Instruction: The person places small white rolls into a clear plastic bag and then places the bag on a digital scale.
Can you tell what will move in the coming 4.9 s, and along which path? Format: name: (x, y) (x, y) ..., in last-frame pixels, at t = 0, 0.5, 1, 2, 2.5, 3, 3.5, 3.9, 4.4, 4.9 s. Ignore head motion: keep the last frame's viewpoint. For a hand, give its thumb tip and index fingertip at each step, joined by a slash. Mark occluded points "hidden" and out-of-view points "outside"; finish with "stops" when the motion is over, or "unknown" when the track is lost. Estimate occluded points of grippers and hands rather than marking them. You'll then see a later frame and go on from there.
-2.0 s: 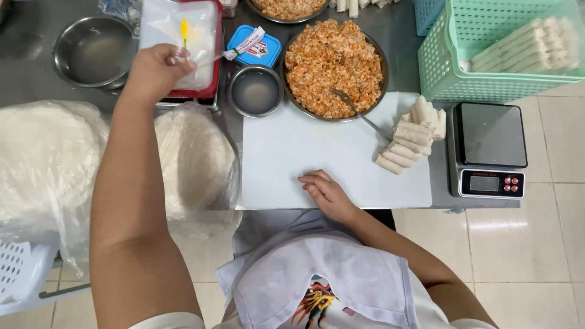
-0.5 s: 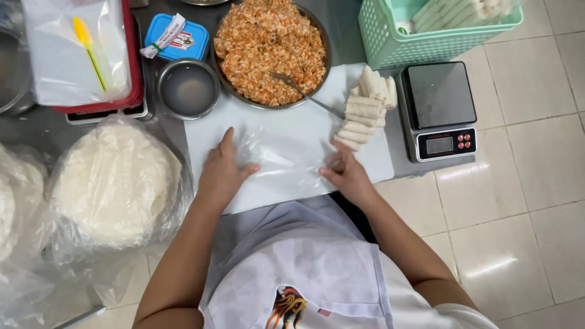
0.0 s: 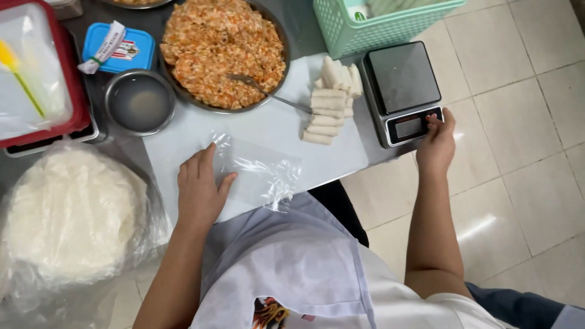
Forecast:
clear plastic bag: (260, 172) (260, 172) (260, 172) (260, 172) (260, 172) (260, 172) (260, 172) (236, 182) (235, 185) (253, 185)
bunch of small white rolls: hidden hidden hidden (341, 120) (288, 134) (272, 142) (296, 155) (324, 188) (288, 179) (242, 167)
left hand: (234, 174)/(212, 145) (298, 157)/(303, 147) (330, 124)/(333, 123) (316, 116)/(314, 96) (289, 131)/(279, 111) (279, 145)/(266, 118) (294, 155)/(280, 124) (289, 196)/(287, 186) (297, 190)/(294, 189) (264, 170)/(226, 153)
right hand: (435, 127)/(445, 112) (411, 111)/(419, 93) (343, 88)/(345, 75) (343, 128)/(359, 126) (315, 140)/(322, 130) (290, 150)/(298, 128) (301, 165)/(295, 130) (333, 194)/(323, 174) (282, 195)/(276, 182) (253, 187)/(259, 157)

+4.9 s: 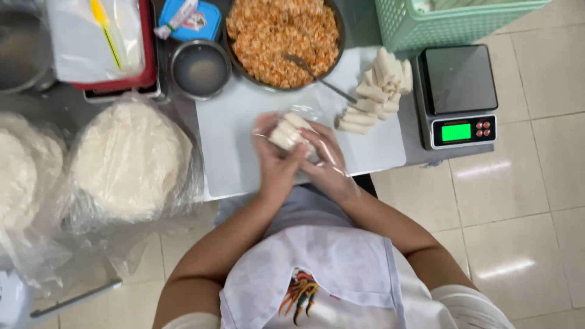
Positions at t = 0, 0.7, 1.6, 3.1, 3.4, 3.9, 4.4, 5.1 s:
clear plastic bag: (300, 144) (289, 144) (290, 138) (290, 138) (290, 138) (302, 142) (281, 154) (281, 149)
bunch of small white rolls: (289, 131) (269, 137) (271, 139) (271, 139) (271, 139) (272, 154) (273, 167) (273, 163)
bunch of small white rolls: hidden hidden (359, 96) (354, 141) (373, 168) (318, 167) (299, 152) (290, 145)
left hand: (307, 142)/(273, 119) (298, 151)/(281, 125) (366, 104)/(357, 87) (362, 134)/(348, 112) (365, 189)/(360, 154) (296, 130)/(286, 124) (269, 149)/(261, 140) (266, 147)/(253, 139)
right hand: (292, 159)/(302, 130) (282, 156)/(281, 127) (373, 96)/(370, 84) (354, 155)/(351, 124) (380, 188)/(378, 158) (321, 183)/(321, 164) (304, 169)/(306, 153) (296, 161)/(294, 146)

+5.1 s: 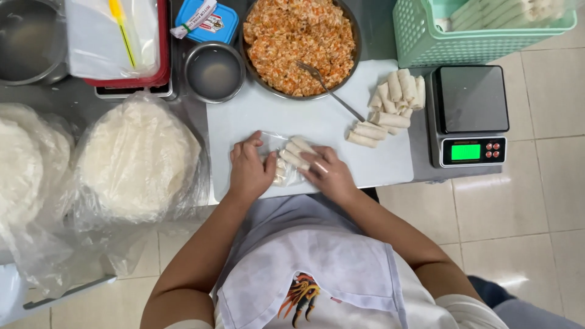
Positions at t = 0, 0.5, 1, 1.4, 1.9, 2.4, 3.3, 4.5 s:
clear plastic bag: (289, 160) (301, 164) (273, 146) (283, 146) (283, 160) (287, 164) (270, 153) (277, 163)
bunch of small white rolls: (279, 172) (280, 176) (258, 150) (273, 156) (272, 170) (253, 163) (262, 163) (265, 176)
bunch of small white rolls: (297, 154) (300, 154) (281, 132) (289, 136) (283, 145) (279, 143) (272, 139) (272, 150)
left hand: (273, 155)/(261, 146) (282, 149)/(271, 131) (322, 141)/(321, 130) (263, 125)/(258, 114) (262, 153)/(252, 142) (308, 146)/(306, 125) (248, 143)/(241, 130) (255, 154)/(248, 134)
right hand: (302, 170)/(301, 155) (353, 161)/(352, 150) (340, 135)/(330, 124) (311, 146)/(303, 130) (303, 154)/(291, 144) (339, 147)/(325, 138) (285, 157)/(287, 136) (322, 142)/(311, 134)

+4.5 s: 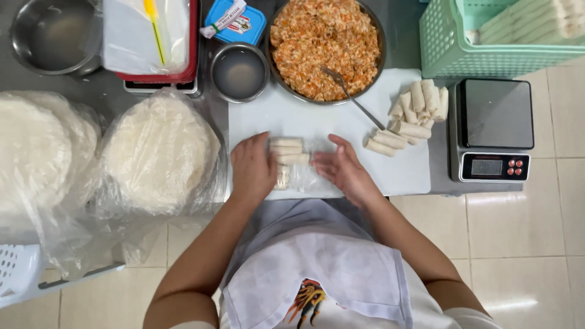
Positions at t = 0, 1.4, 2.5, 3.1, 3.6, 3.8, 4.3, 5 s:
clear plastic bag: (296, 164) (292, 153) (288, 154) (297, 153) (287, 153) (291, 156) (487, 229) (518, 126)
bunch of small white rolls: (282, 176) (277, 161) (276, 163) (278, 161) (280, 160) (280, 163) (484, 247) (493, 104)
bunch of small white rolls: (289, 151) (282, 137) (281, 138) (280, 136) (278, 135) (282, 139) (484, 220) (521, 108)
left hand: (272, 154)/(266, 134) (277, 154)/(253, 118) (267, 151)/(254, 124) (299, 150)/(296, 122) (273, 142)/(261, 117) (275, 148)/(268, 126) (269, 154)/(256, 131) (276, 156)/(264, 135)
right hand: (341, 146)/(329, 137) (342, 140)/(331, 132) (331, 147)/(320, 139) (324, 143)/(315, 131) (307, 147)/(316, 126) (303, 171)/(324, 131) (527, 202)/(519, 154) (466, 116)/(472, 110)

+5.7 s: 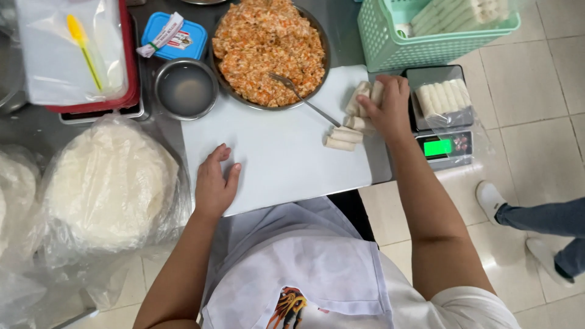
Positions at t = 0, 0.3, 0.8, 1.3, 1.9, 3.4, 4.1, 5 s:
small white roll: (377, 92) (403, 84) (380, 87) (385, 97) (458, 83) (446, 99) stops
small white roll: hidden hidden hidden hidden (371, 101) (367, 93) (370, 94) (401, 77)
right hand: (358, 97)/(378, 79) (393, 82)/(408, 71) (373, 95)/(379, 80) (378, 98)/(386, 89) (445, 87)/(454, 68) (362, 98)/(373, 86) (365, 100)/(373, 87) (398, 91)/(399, 68)

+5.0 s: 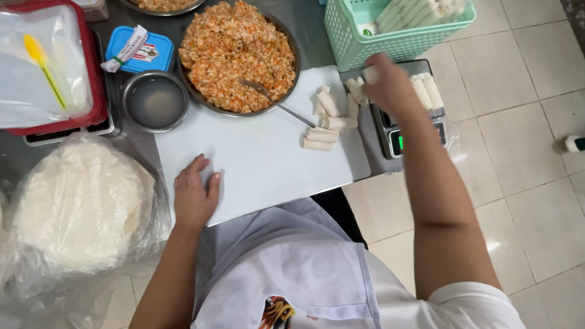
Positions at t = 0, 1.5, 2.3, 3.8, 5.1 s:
small white roll: (371, 75) (438, 80) (441, 75) (437, 85) hidden
right hand: (370, 90)/(369, 67) (426, 83)/(437, 68) (428, 79)/(447, 67) (471, 80)/(466, 75) (401, 103)/(421, 71)

